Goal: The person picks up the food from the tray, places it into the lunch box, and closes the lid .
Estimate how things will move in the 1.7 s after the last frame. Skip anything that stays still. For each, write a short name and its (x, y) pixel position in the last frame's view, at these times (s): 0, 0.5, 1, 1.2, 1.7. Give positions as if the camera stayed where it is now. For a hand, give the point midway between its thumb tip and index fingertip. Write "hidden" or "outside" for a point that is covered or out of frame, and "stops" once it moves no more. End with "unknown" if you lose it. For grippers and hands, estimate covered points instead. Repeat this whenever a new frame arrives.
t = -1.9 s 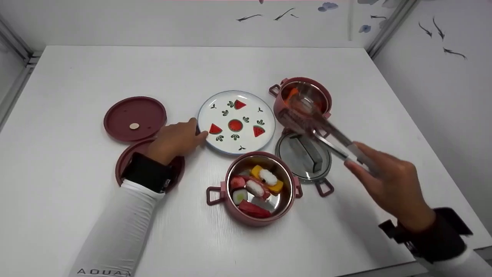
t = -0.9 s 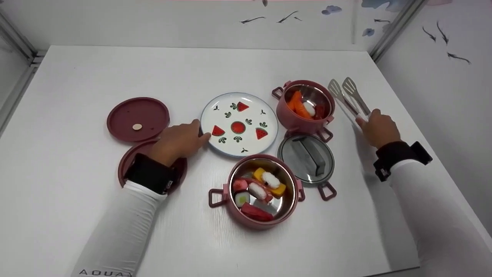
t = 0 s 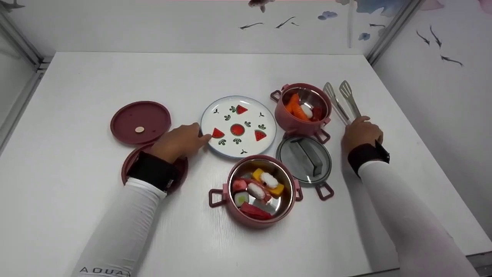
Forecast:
round maroon inner lid: (141, 122) (141, 122) (141, 123) (139, 123) (157, 110)
left hand: (207, 139) (132, 110) (120, 124) (117, 121) (137, 102)

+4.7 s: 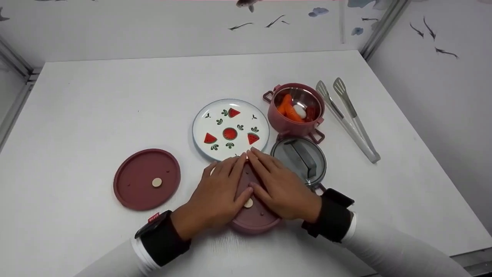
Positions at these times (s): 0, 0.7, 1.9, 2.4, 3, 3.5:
round maroon inner lid: (147, 179) (149, 180) (239, 111) (291, 95) (300, 96) (303, 99)
left hand: (252, 172) (136, 163) (215, 95) (270, 86) (282, 90) (286, 94)
right hand: (251, 168) (252, 167) (259, 97) (309, 89) (319, 95) (321, 92)

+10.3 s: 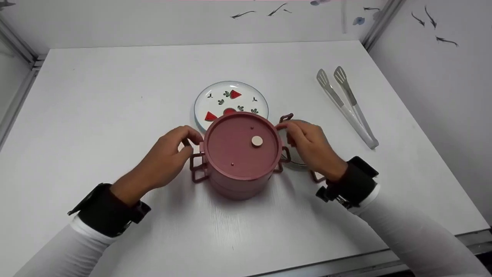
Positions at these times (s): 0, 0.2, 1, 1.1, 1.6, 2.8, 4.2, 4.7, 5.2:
left hand: (204, 147) (208, 164) (208, 169) (209, 170) (211, 172) (221, 133) stops
right hand: (281, 130) (278, 149) (274, 161) (275, 162) (275, 161) (267, 132) (268, 133) (269, 132) (293, 123)

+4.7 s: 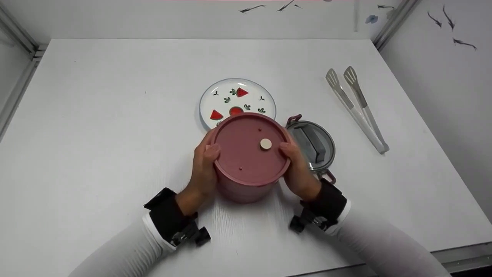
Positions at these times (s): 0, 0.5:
right hand: (277, 134) (303, 125)

